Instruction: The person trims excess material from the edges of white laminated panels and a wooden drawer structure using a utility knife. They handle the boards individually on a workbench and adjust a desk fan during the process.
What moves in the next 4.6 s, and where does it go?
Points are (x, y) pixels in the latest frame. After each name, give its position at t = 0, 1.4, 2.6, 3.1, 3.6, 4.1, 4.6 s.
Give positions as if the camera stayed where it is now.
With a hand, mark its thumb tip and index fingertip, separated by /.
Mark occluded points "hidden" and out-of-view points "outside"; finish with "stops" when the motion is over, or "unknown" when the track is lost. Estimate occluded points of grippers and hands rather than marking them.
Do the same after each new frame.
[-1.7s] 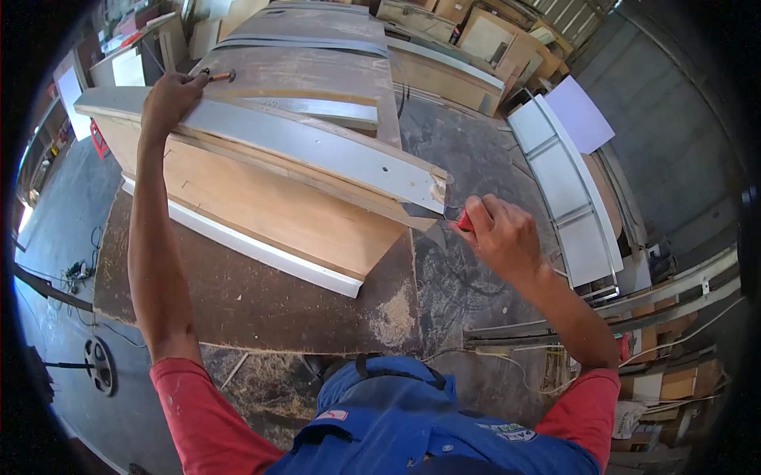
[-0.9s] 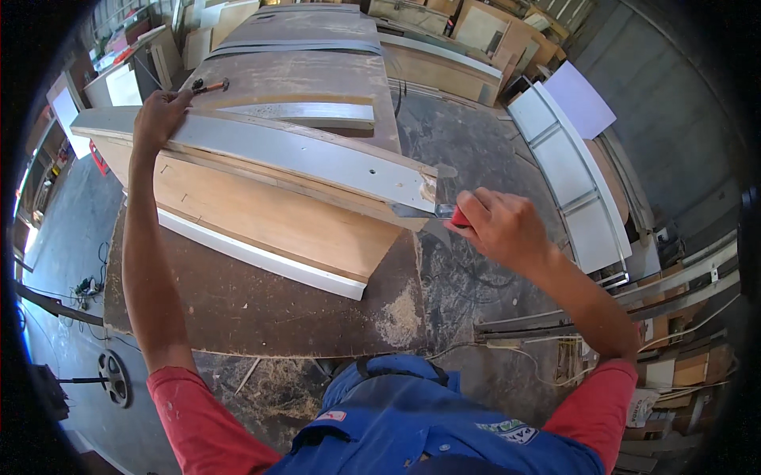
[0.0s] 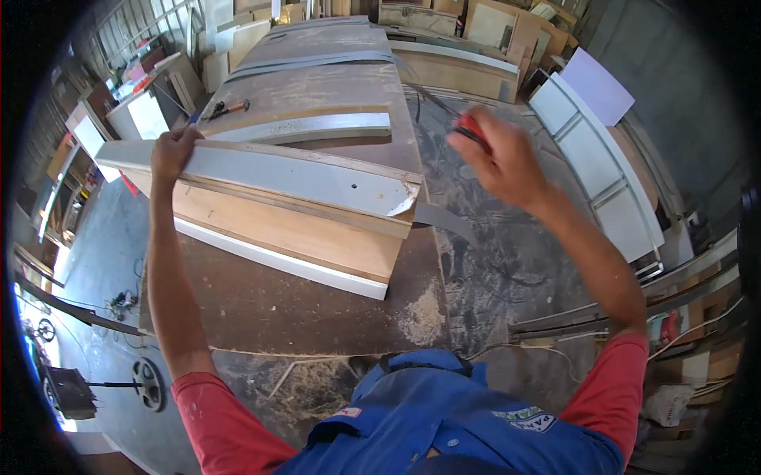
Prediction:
red utility knife: (465, 125) (475, 256) (453, 286) (455, 338) (452, 375) (430, 431) (387, 414)
white laminated wooden drawer structure: (274, 211) (264, 221) (264, 221) (288, 215) (250, 244) (240, 333) (251, 330)
left hand: (193, 126)/(193, 136) (281, 312)/(275, 304) (324, 296)/(324, 296) (239, 123)/(235, 127) (168, 194)/(165, 187) (158, 355)/(161, 341) (219, 382)/(234, 363)
right hand: (446, 151)/(456, 140) (479, 243)/(467, 254) (457, 274)/(450, 284) (458, 335)/(448, 341) (459, 371)/(448, 374) (435, 426)/(425, 428) (395, 406)/(383, 412)

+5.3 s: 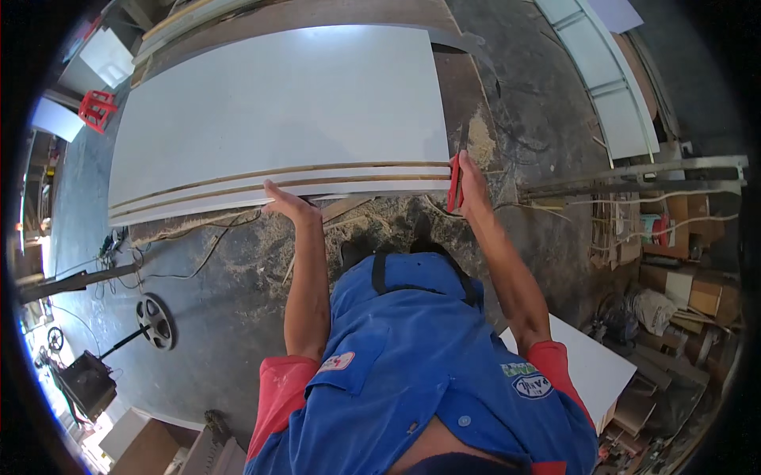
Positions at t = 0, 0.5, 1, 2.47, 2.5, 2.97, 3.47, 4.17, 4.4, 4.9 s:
red utility knife: (457, 167) (467, 166) (460, 181) (463, 186) (463, 185) (461, 188) (461, 192) (462, 182) stops
white laminated wooden drawer structure: (285, 119) (291, 132) (351, 114) (362, 108) (361, 109) (366, 110) (362, 108) stops
left hand: (268, 178)/(265, 197) (285, 174)/(261, 206) (311, 163)/(280, 195) (303, 165)/(278, 193) stops
right hand: (465, 152)/(453, 165) (465, 170)/(467, 175) (469, 189)/(469, 178) (468, 194)/(470, 183) (468, 194)/(470, 182) (460, 196)/(464, 185) (464, 201)/(465, 191) (462, 190)/(468, 180) (457, 190)/(462, 181) (464, 191)/(467, 180)

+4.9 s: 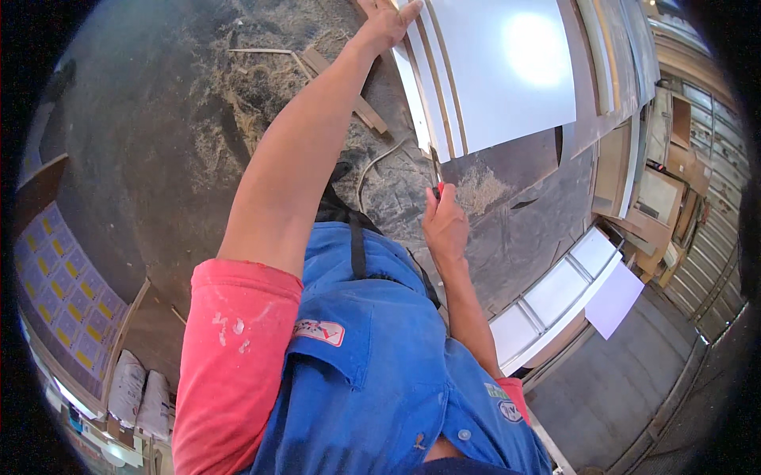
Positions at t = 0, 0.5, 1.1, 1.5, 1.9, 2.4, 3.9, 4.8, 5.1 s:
red utility knife: (439, 189) (437, 184) (396, 197) (441, 188) (435, 187) (416, 184) (447, 176) (447, 184) (441, 182)
right hand: (431, 193)/(442, 193) (429, 189)/(442, 190) (391, 200)/(399, 198) (433, 190)/(443, 191) (427, 189)/(437, 190) (406, 190)/(416, 186) (443, 184)/(455, 183) (439, 190)/(451, 191) (435, 189)/(448, 189)

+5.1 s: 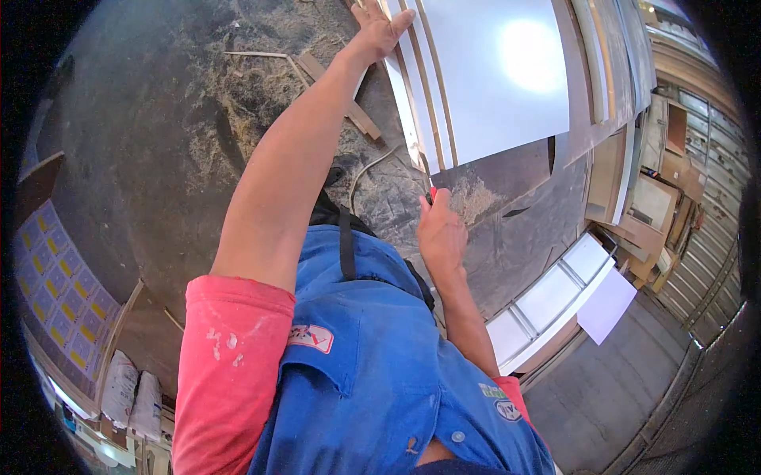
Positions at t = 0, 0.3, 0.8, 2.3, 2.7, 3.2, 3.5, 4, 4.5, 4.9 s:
red utility knife: (430, 192) (412, 190) (430, 194) (432, 195) (434, 196) (428, 194) (382, 213) (428, 191) (426, 181) (430, 197)
left hand: (405, 15)/outside (409, 10)/outside (404, 13)/outside (320, 148)/(315, 143) (388, 51)/(349, 7) (435, 53)/outside stops
right hand: (425, 199)/(438, 199) (406, 195)/(417, 193) (422, 197)/(433, 198) (423, 203)/(435, 198) (429, 205)/(441, 204) (423, 201)/(435, 201) (386, 217)/(394, 211) (423, 201)/(435, 199) (414, 194)/(425, 192) (421, 205)/(431, 206)

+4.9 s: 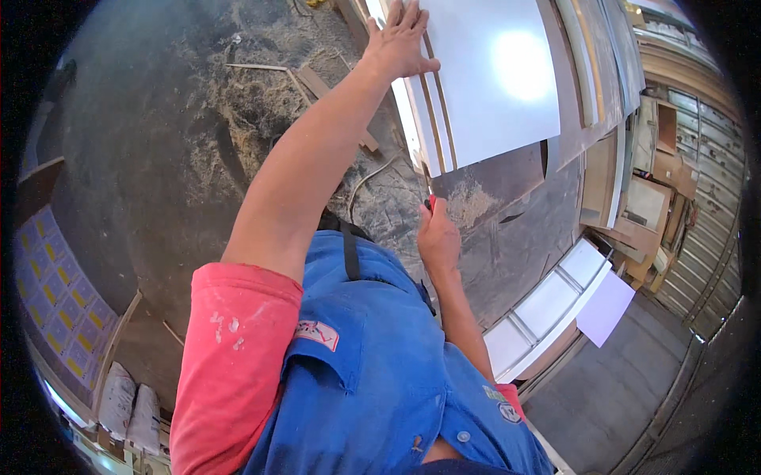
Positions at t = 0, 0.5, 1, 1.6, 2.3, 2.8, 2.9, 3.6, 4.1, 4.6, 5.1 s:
red utility knife: (430, 202) (425, 196) (420, 191) (412, 205) (388, 43) outside outside hidden hidden hidden outside
right hand: (422, 209)/(431, 210) (418, 202)/(428, 200) (413, 193)/(422, 190) (404, 210)/(410, 204) (372, 48)/(369, 49) outside outside unknown

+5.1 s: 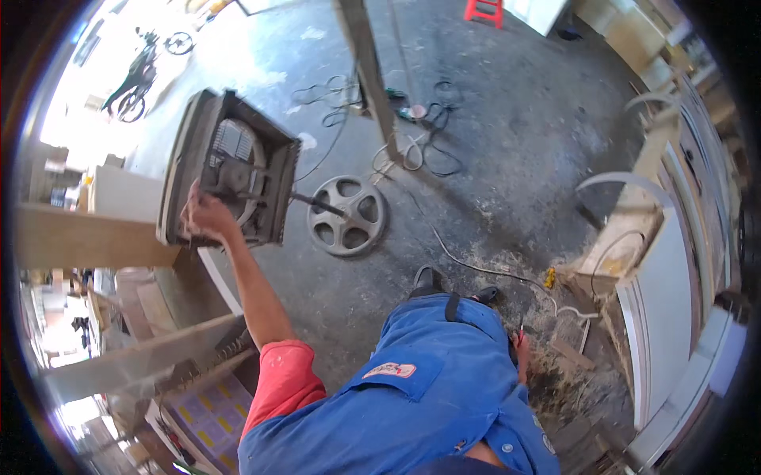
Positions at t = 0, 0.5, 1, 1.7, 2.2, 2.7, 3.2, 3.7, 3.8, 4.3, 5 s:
red utility knife: (520, 337) (497, 383) (461, 389) (492, 387) (505, 417) (580, 456) (654, 415) (651, 422) (651, 423) (646, 425) (629, 439)
black box fan on a wheel-base stand: (232, 170) (279, 193) (279, 193) (279, 193) (279, 193) (279, 193) (279, 193) hidden hidden hidden hidden
left hand: (200, 193)/(196, 181) (304, 146)/(293, 139) (574, 293)/(586, 291) (652, 345)/(656, 350) (640, 384)/(651, 383) (641, 391)/(651, 387) (649, 379)/(660, 369) (646, 387)/(650, 378) (646, 384)/(647, 371) (651, 388)/(653, 375) (652, 391)/(653, 378)
right hand: (514, 333)/(518, 333) (494, 381)/(492, 381) (463, 385)/(457, 384) (498, 385)/(490, 383) (512, 416)/(505, 413) (584, 454)/(579, 454) (653, 417)/(651, 414) (651, 425)/(652, 419) (649, 427)/(651, 422) (645, 429)/(647, 425) (631, 440)/(632, 437)

